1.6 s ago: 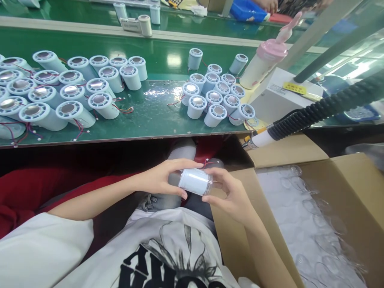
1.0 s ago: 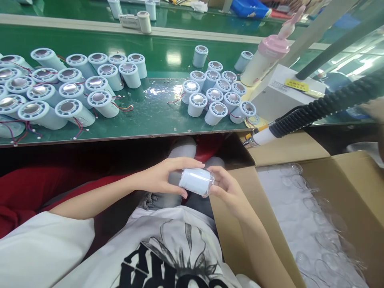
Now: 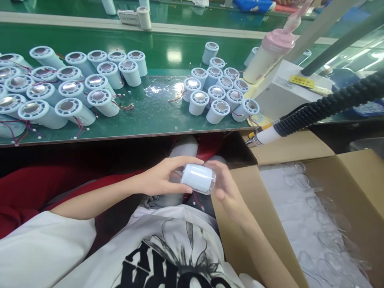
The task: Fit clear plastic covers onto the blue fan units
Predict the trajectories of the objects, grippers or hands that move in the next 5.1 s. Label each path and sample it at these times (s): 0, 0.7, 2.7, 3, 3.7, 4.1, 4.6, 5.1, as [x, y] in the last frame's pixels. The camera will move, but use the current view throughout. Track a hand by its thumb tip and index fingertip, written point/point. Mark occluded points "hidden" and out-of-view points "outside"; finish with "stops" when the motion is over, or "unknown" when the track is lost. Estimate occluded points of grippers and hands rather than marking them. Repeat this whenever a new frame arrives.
light blue cylindrical fan unit: [103, 102] [103, 102] [84, 89] [175, 146] [198, 163] [201, 161] [205, 160] [206, 168]
clear plastic cover: hidden hidden hidden [235, 177] [219, 157] [211, 163] [211, 162] [211, 169]
left hand: [191, 193]/[203, 164] [189, 188]/[200, 160] [92, 108]/[97, 87] [177, 121]/[180, 146] [206, 161]/[207, 159] [201, 178]/[207, 154] [203, 169]/[208, 147] [198, 185]/[217, 151]
right hand: [212, 188]/[205, 168] [198, 192]/[200, 169] unknown

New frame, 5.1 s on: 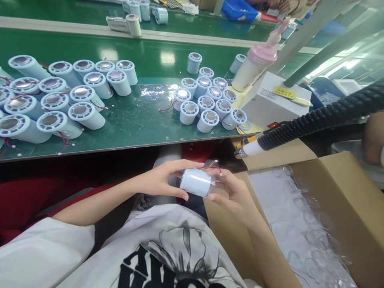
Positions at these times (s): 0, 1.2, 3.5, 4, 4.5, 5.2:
light blue cylindrical fan unit: hidden hidden hidden [99, 100] [150, 143] [183, 172]
left hand: [187, 200]/[207, 165] [184, 202]/[204, 172] [117, 101]/[117, 90] [95, 106]/[117, 102] [149, 118]/[159, 139] [190, 184]/[190, 165]
right hand: [207, 193]/[208, 175] [210, 169]/[196, 190] unknown

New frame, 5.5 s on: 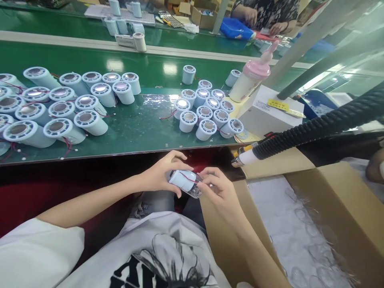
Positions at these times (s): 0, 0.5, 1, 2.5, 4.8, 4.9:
light blue cylindrical fan unit: [182, 180] [189, 178] [190, 187] [191, 190] hidden hidden
clear plastic cover: [191, 185] [195, 181] [195, 188] [195, 191] hidden hidden
light blue cylindrical fan unit: hidden hidden hidden hidden [105, 106] [112, 100]
left hand: [181, 198]/[192, 171] [187, 193]/[194, 166] [182, 205]/[198, 170] [181, 205]/[199, 176] [105, 117]/[114, 105] [118, 98]/[119, 93]
right hand: [198, 180]/[200, 190] [198, 194]/[199, 177] [199, 201]/[202, 178] [206, 175]/[193, 204] unknown

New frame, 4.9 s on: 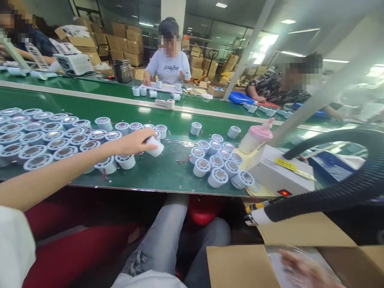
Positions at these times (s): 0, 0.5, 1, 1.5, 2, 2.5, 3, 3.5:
light blue cylindrical fan unit: [154, 146] [192, 230] [203, 223] [205, 231] [206, 239] [205, 241] [205, 244] [205, 240]
clear plastic cover: [289, 264] [211, 225] [214, 236] [212, 235] [212, 243] stops
left hand: [159, 146]/[159, 141] [205, 222]/[205, 228] [206, 245]/[211, 215] [200, 248]/[214, 221] [197, 258]/[214, 222] [194, 260]/[215, 224] [192, 262]/[214, 227] [196, 257]/[214, 226]
right hand: [200, 217]/[204, 198] [203, 236]/[202, 210] [218, 227]/[216, 239] [223, 231]/[224, 238] [215, 261]/[220, 235] [219, 249]/[218, 234] [221, 230]/[209, 238] [220, 231]/[206, 253]

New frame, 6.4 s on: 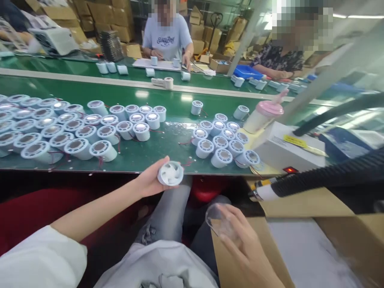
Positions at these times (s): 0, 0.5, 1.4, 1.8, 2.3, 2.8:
light blue cylindrical fan unit: [170, 174] [199, 199] [205, 209] [207, 213] [208, 215] [208, 217]
clear plastic cover: [220, 222] [211, 204] [211, 211] [213, 216] [212, 218] [212, 220]
left hand: [171, 159]/[178, 166] [206, 202]/[206, 196] [200, 222]/[214, 194] [196, 231]/[215, 198] [197, 233]/[215, 201] [196, 233]/[216, 203]
right hand: [225, 231]/[218, 210] [207, 214]/[210, 213] [212, 226]/[214, 207] [217, 228]/[219, 207] [221, 216]/[218, 208] [224, 204]/[211, 214]

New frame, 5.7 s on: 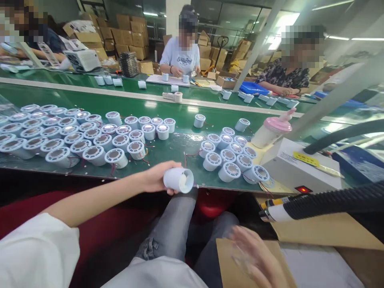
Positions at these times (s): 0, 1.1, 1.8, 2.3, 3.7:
light blue cylindrical fan unit: [178, 180] [219, 223] [218, 226] stops
clear plastic cover: [243, 254] [222, 227] [221, 230] [221, 233] [218, 231]
left hand: [181, 164]/[184, 177] [210, 238]/[224, 211] [206, 246]/[225, 211] [204, 248]/[224, 214] [207, 247]/[221, 213]
right hand: [238, 264]/[229, 235] [236, 218]/[234, 227] [225, 247]/[228, 223] [230, 234]/[226, 222] [224, 248]/[228, 229]

